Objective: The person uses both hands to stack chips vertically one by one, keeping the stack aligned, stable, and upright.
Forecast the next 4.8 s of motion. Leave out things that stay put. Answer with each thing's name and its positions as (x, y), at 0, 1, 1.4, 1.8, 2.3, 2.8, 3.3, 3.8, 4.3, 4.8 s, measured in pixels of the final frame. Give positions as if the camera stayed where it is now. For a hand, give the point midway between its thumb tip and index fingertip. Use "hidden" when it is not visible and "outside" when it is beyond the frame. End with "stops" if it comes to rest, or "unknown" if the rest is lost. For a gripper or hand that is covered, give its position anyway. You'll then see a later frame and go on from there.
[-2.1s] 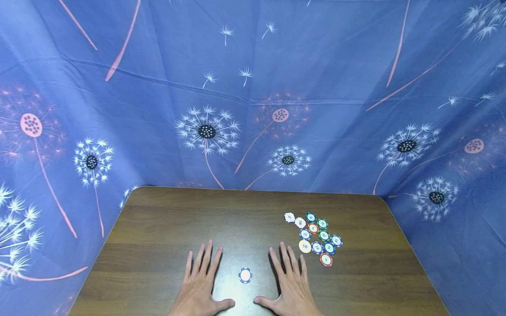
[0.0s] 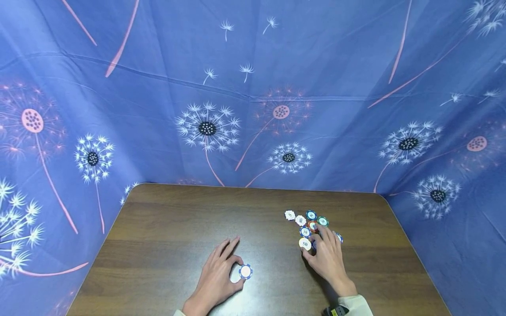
cream poker chip: (305, 244) (265, 263) (255, 268) (250, 268) stops
right hand: (313, 248) (272, 268) (261, 274) (256, 273) (263, 267) (260, 272) (259, 273) (260, 272) (289, 262) (335, 260)

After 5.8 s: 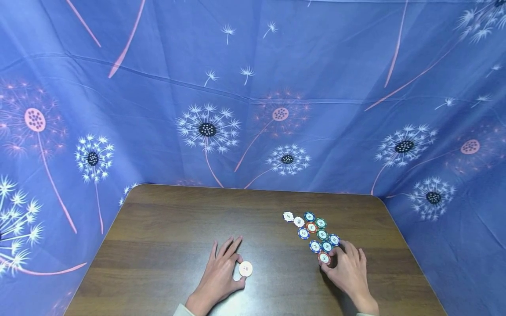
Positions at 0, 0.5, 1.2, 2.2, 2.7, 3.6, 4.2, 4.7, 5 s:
red poker chip: (324, 258) (324, 259) (324, 261) (293, 266) (275, 269) (252, 268) (248, 269) stops
right hand: (333, 264) (333, 266) (332, 268) (301, 272) (283, 275) (258, 273) (263, 270) (261, 274) (258, 275)

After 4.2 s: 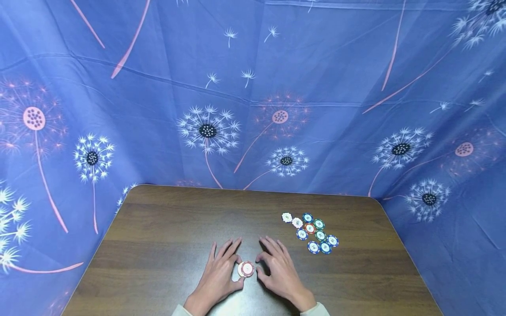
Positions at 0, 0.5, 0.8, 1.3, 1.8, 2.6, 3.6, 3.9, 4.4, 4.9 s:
right hand: (262, 269) (260, 274) (257, 275) (257, 275) (270, 275) (302, 244) (296, 220) stops

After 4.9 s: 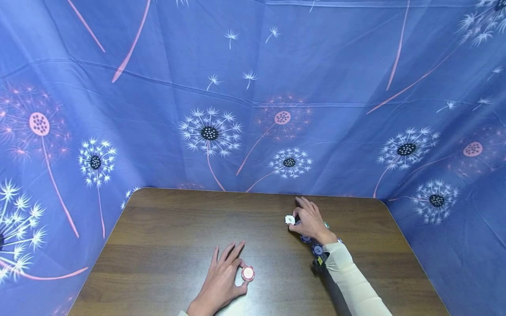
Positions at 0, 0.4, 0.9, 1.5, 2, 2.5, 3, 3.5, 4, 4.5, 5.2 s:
white poker chip with black marks: (290, 220) (290, 220) (289, 221) (290, 228) (289, 241) (279, 259) (259, 271) (252, 272) (251, 273) stops
right hand: (298, 225) (298, 225) (297, 227) (299, 234) (297, 247) (287, 264) (268, 277) (259, 278) (266, 278) (263, 279) (261, 280)

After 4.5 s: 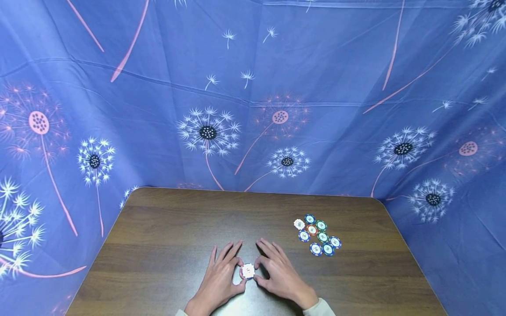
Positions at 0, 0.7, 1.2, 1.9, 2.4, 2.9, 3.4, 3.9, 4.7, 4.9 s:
right hand: (261, 277) (259, 278) (266, 278) (291, 271) (332, 253) (347, 246) (344, 245) (344, 246) (345, 248) (346, 250)

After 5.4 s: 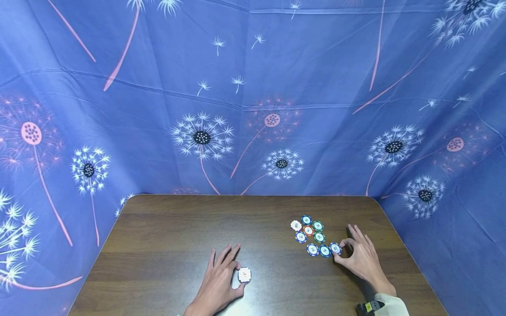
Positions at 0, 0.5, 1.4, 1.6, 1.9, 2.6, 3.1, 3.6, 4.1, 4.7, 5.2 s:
blue poker chip: (335, 248) (326, 251) (278, 265) (269, 268) (260, 271) (248, 273) (245, 273) stops
right hand: (344, 255) (335, 257) (286, 270) (278, 275) (269, 278) (256, 279) (253, 279) (252, 279) (257, 277) (301, 269) (330, 256)

